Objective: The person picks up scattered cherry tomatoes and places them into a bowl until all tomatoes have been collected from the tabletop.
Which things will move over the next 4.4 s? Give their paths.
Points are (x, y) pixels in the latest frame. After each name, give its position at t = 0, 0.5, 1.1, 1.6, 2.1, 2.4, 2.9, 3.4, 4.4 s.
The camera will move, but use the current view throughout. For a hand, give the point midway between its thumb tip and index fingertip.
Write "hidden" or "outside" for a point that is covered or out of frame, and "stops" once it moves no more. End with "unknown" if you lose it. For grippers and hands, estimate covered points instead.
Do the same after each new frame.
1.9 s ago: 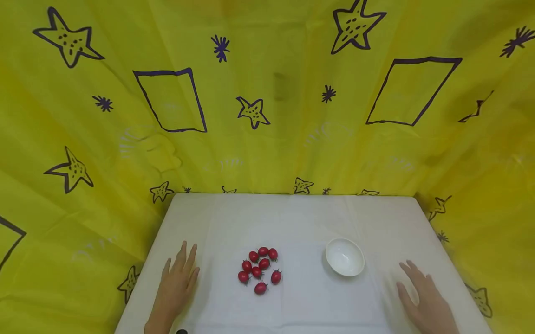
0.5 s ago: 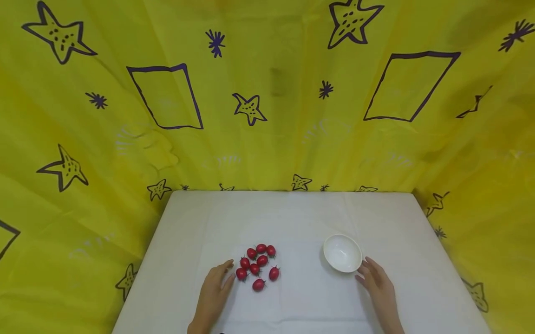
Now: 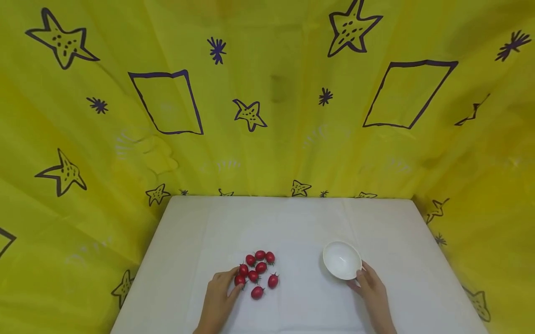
red cherry tomato: (240, 280) (241, 281) (242, 283) (243, 281) (253, 274) (268, 270) (300, 259) (328, 260) (337, 266)
left hand: (245, 277) (247, 279) (249, 283) (250, 281) (260, 274) (275, 271) (308, 260) (336, 261) (343, 268)

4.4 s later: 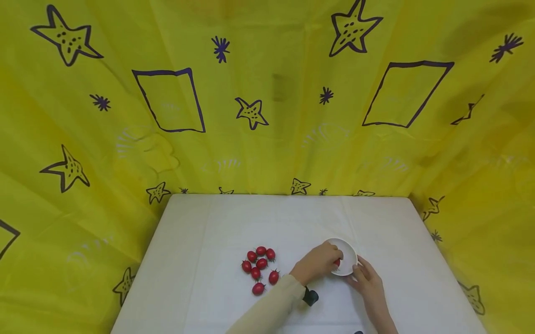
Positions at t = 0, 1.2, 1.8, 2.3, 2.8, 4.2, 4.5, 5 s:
left hand: (343, 264) (340, 259) (305, 261) (282, 269) (270, 270) (272, 265) (272, 264) (276, 262)

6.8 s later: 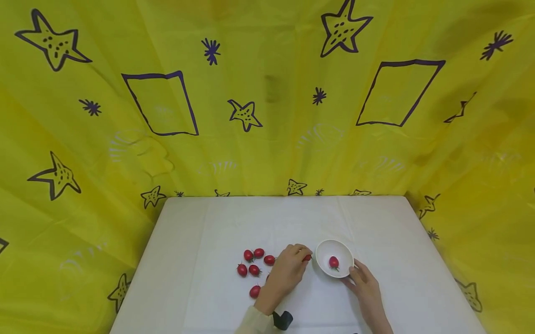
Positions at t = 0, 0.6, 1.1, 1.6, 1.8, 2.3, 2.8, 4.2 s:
red cherry tomato: (307, 258) (323, 261) (331, 264) (333, 264) hidden hidden hidden hidden
left hand: (314, 258) (331, 262) (338, 265) stops

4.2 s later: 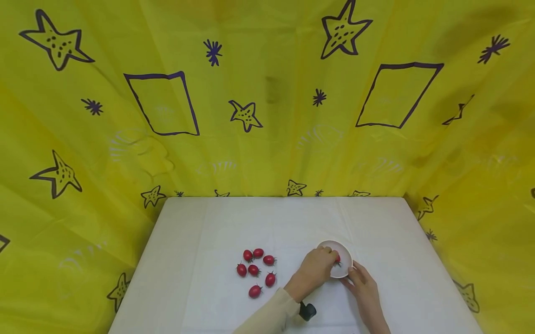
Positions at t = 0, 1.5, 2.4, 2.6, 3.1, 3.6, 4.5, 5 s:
left hand: (337, 264) (301, 277) (275, 283) (275, 283) (275, 286) (279, 284) (282, 281) (287, 279)

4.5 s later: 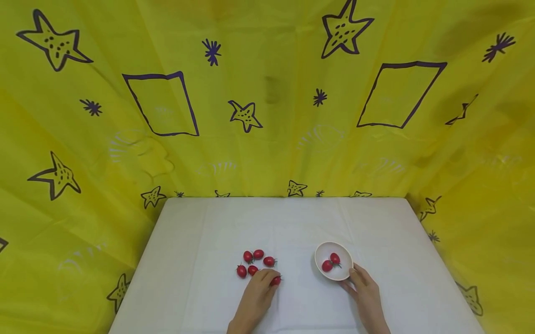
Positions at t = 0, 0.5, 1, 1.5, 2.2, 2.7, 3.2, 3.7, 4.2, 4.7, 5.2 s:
red cherry tomato: (275, 280) (279, 278) (293, 274) (307, 275) (318, 273) (324, 270) (328, 269) (331, 270) stops
left hand: (282, 283) (287, 281) (301, 277) (315, 278) (326, 276) (331, 271) (335, 271) (337, 272) (337, 272) (338, 273) (328, 272)

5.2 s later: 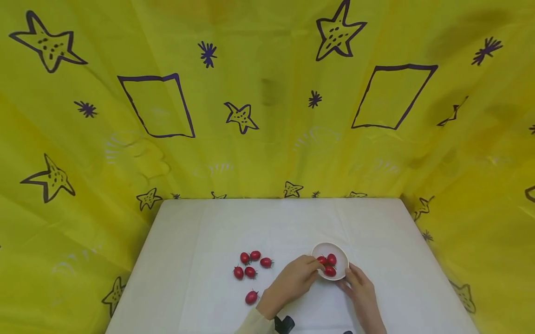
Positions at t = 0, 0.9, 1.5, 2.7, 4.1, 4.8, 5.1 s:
red cherry tomato: (255, 255) (255, 255) (255, 255) hidden hidden (281, 257) (290, 254)
left hand: (325, 272) (289, 273) (274, 269) (265, 259) (267, 260) (288, 260) (298, 256)

